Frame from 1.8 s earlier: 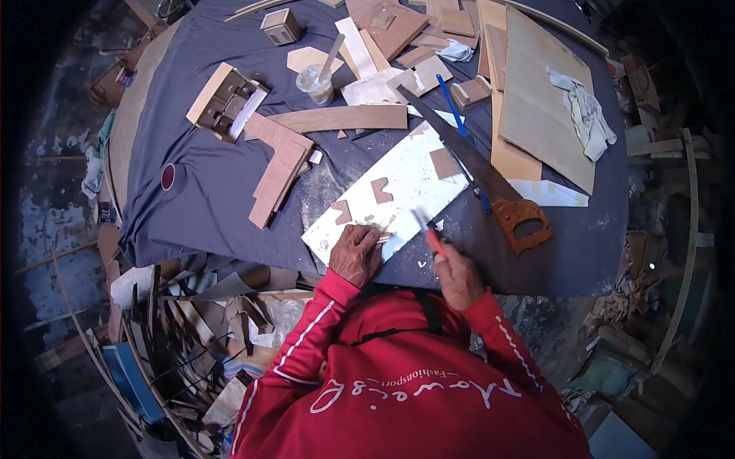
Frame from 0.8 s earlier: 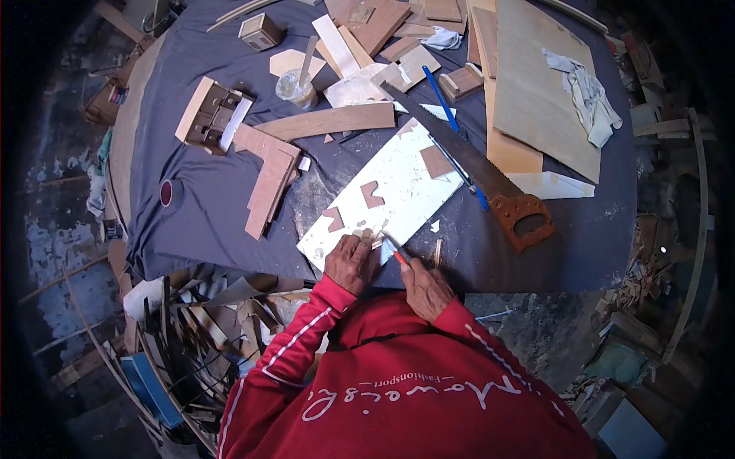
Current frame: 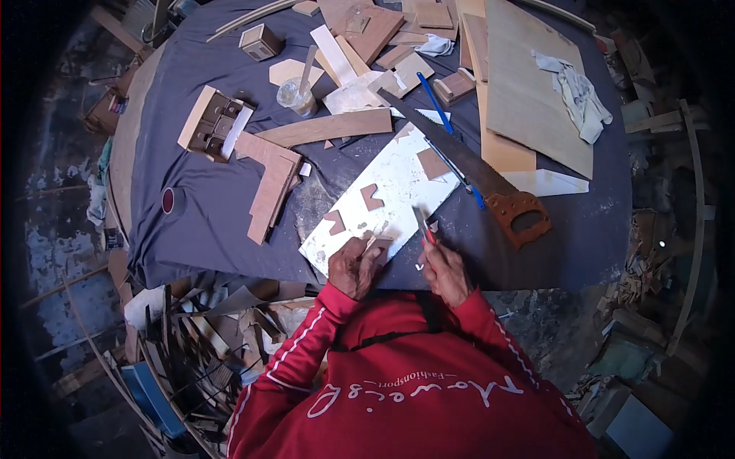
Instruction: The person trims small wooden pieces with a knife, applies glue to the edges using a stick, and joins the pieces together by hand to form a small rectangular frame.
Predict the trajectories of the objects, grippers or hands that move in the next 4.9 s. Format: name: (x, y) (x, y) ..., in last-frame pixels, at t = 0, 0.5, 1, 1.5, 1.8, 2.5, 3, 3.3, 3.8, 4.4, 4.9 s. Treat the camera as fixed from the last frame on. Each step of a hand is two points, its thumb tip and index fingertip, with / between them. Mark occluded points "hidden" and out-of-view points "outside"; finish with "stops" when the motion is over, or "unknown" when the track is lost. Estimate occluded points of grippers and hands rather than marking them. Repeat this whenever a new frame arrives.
red utility knife: (430, 236) (406, 259) (408, 264) (402, 256) (404, 258) (418, 257) (410, 250) (404, 252) (416, 233) (393, 252) (408, 218)
left hand: (376, 252)/(377, 245) (375, 252)/(374, 243) (378, 255)/(376, 242) (373, 256)/(376, 242) (377, 258)/(378, 244) (376, 251)/(373, 244) (372, 244)/(371, 240) (376, 246)/(377, 237) (382, 238)/(391, 237) (362, 232)/(376, 240) (350, 219)/(365, 233)
right hand: (424, 248)/(422, 261) (408, 269)/(412, 269) (408, 278)/(413, 274) (398, 275)/(406, 253) (402, 272)/(411, 263) (418, 266)/(424, 261) (409, 258)/(416, 259) (403, 260)/(411, 259) (403, 247)/(405, 250) (391, 256)/(410, 255) (400, 222)/(399, 231)

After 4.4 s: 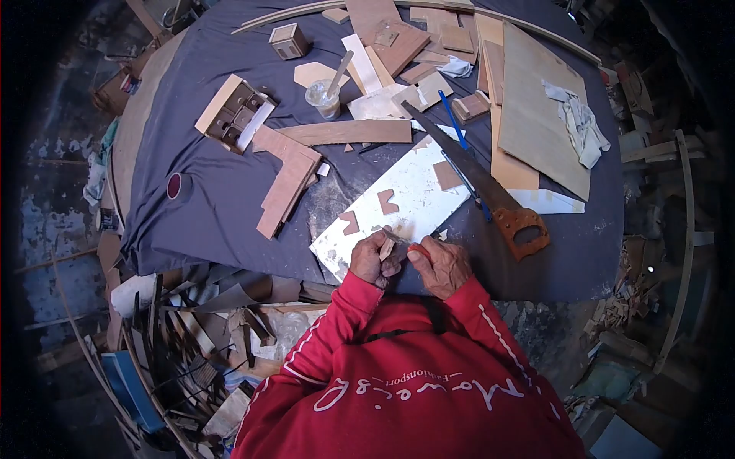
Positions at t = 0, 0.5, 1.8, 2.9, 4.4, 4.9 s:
red utility knife: (416, 249) (434, 218) (429, 224) (435, 238) (406, 264) (413, 267)
small square plywood piece: (387, 248) (390, 240) (384, 232) (377, 238) (387, 246) (386, 246)
left hand: (380, 232)/(393, 240) (373, 217)/(385, 232) (388, 229)/(379, 204) (380, 245)/(377, 234) (388, 258)/(381, 249) (386, 255)/(380, 247)
right hand: (411, 254)/(425, 256) (422, 223)/(418, 232) (405, 228)/(401, 229) (433, 246)/(437, 249) (401, 277)/(410, 264) (412, 281)/(416, 276)

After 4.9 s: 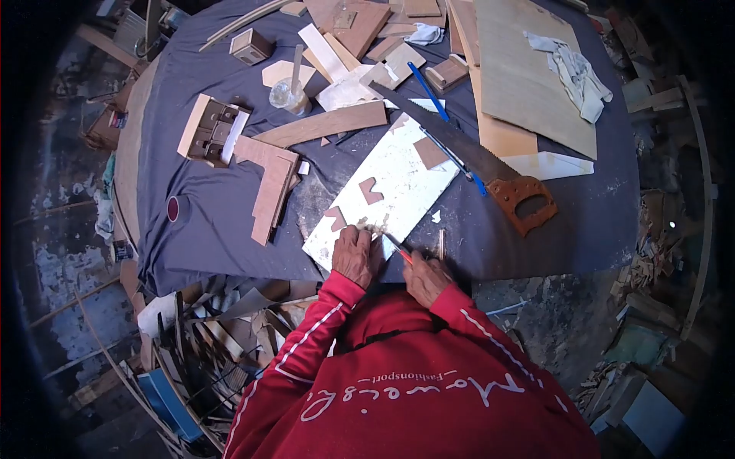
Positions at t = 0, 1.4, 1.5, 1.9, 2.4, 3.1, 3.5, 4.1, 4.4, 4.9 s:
red utility knife: (407, 256) (402, 257) (405, 258) (406, 261) (413, 265) (399, 224) (398, 223) (383, 237) (423, 206) (413, 209)
small square plywood piece: (374, 238) (377, 238) (378, 237) (379, 239) (371, 234) (372, 242) (378, 246) (362, 234) (378, 239) (361, 244)
left hand: (376, 247)/(368, 239) (378, 249)/(373, 238) (378, 248)/(372, 237) (378, 250)/(373, 239) (372, 240)/(368, 235) (366, 246)/(365, 241) (373, 251)/(374, 234) (346, 228)/(360, 222) (358, 237)/(358, 231) (351, 240)/(343, 229)
right hand: (406, 270)/(412, 264) (402, 269)/(410, 263) (402, 269)/(410, 263) (407, 270)/(416, 266) (413, 272)/(421, 268) (389, 222)/(391, 240) (383, 221)/(386, 233) (389, 239)/(395, 233) (426, 211)/(434, 193) (368, 246)/(367, 233)

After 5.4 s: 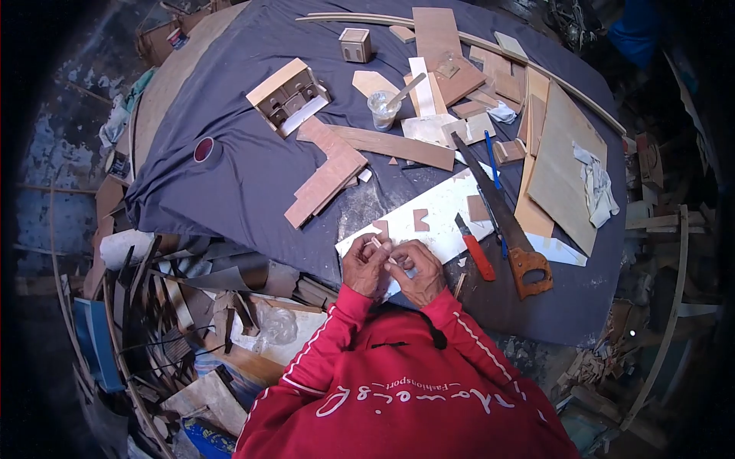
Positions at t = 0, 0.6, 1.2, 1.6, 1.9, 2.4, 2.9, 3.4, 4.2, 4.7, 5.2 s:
small square plywood piece: (385, 252) (413, 245) stops
clear plastic glue cup: (384, 109) (384, 109) (384, 109) (384, 109) (384, 107) (383, 109) (393, 170) (391, 174) (385, 175) (391, 176) (391, 176)
flat wooden glue stick: (408, 90) (408, 90) (408, 90) (408, 90) (407, 89) (415, 90) (421, 149) (410, 160) (407, 158) (399, 166) (426, 155)
left hand: (387, 247)/(382, 236) (377, 246)/(371, 220) (382, 245)/(377, 221) (383, 246)/(377, 222) (382, 247)/(377, 222) (382, 245)/(376, 222) (386, 247)/(377, 223) (369, 222)/(364, 222) (397, 190)/(358, 156) stops
right hand: (391, 266)/(396, 255) (419, 260)/(424, 239) (421, 191)/(432, 201) (384, 131)/(414, 96) (373, 118)/(413, 87) (372, 121)/(408, 87) (384, 184)/(416, 142) (381, 192)/(414, 150) (398, 162)/(407, 159) (393, 169)/(401, 168) (418, 151)/(422, 155)

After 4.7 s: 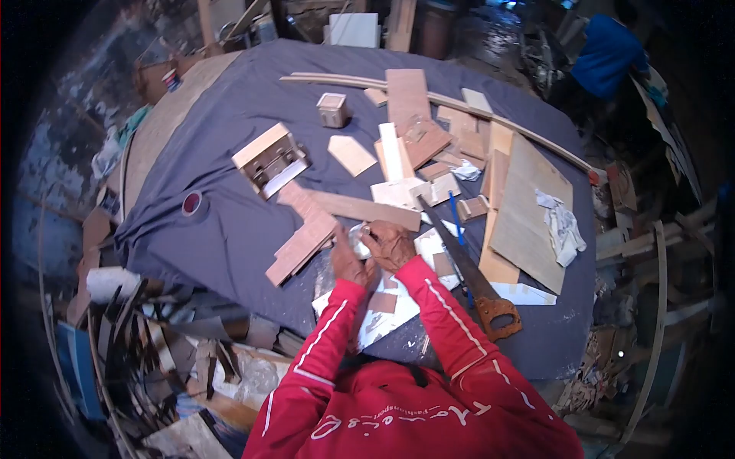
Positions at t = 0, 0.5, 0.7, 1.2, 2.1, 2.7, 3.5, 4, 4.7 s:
flat wooden glue stick: (366, 232) (389, 222) (400, 223) (410, 253) (409, 280) (392, 296) (391, 299) (396, 301) (406, 306)
left hand: (370, 251)/(337, 224) (370, 252)/(334, 224) (367, 255)/(333, 224) (345, 300)/(335, 278) (346, 297)/(343, 275) (355, 299)/(354, 277) (358, 303)/(356, 279) (361, 306)/(359, 284) (365, 309)/(363, 288)
right hand: (361, 235)/(369, 233) (383, 220)/(387, 222) (404, 214)/(402, 223) (446, 255)/(432, 251) (423, 300)/(420, 291) (409, 306)/(406, 296) (413, 309)/(407, 303) (416, 310)/(410, 303) (417, 314)/(416, 305)

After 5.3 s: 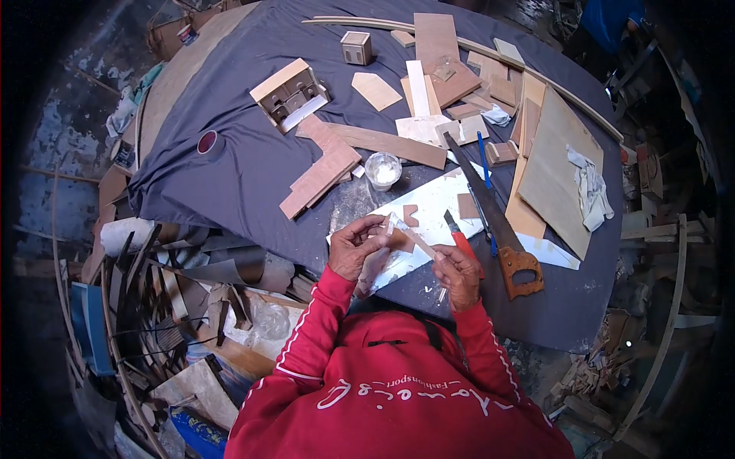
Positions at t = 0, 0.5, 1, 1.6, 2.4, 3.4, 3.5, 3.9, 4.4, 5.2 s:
flat wooden glue stick: (419, 241) (419, 240) (412, 240) (417, 236) (427, 234) (441, 231) (442, 233) (450, 236) stops
left hand: (385, 240)/(382, 218) (384, 238)/(381, 220) (382, 234)/(379, 217) (381, 233)/(378, 217) (381, 235)/(379, 220) (389, 249)/(385, 219) (386, 247)/(383, 217) (390, 251)/(394, 224) (390, 250)/(396, 209) (390, 251)/(380, 199)
right hand: (439, 256)/(431, 251) (439, 253)/(432, 247) (430, 254)/(421, 248) (441, 249)/(435, 241) (440, 248)/(436, 237) (450, 246)/(449, 236) (451, 247)/(452, 236) (456, 251)/(457, 239) stops

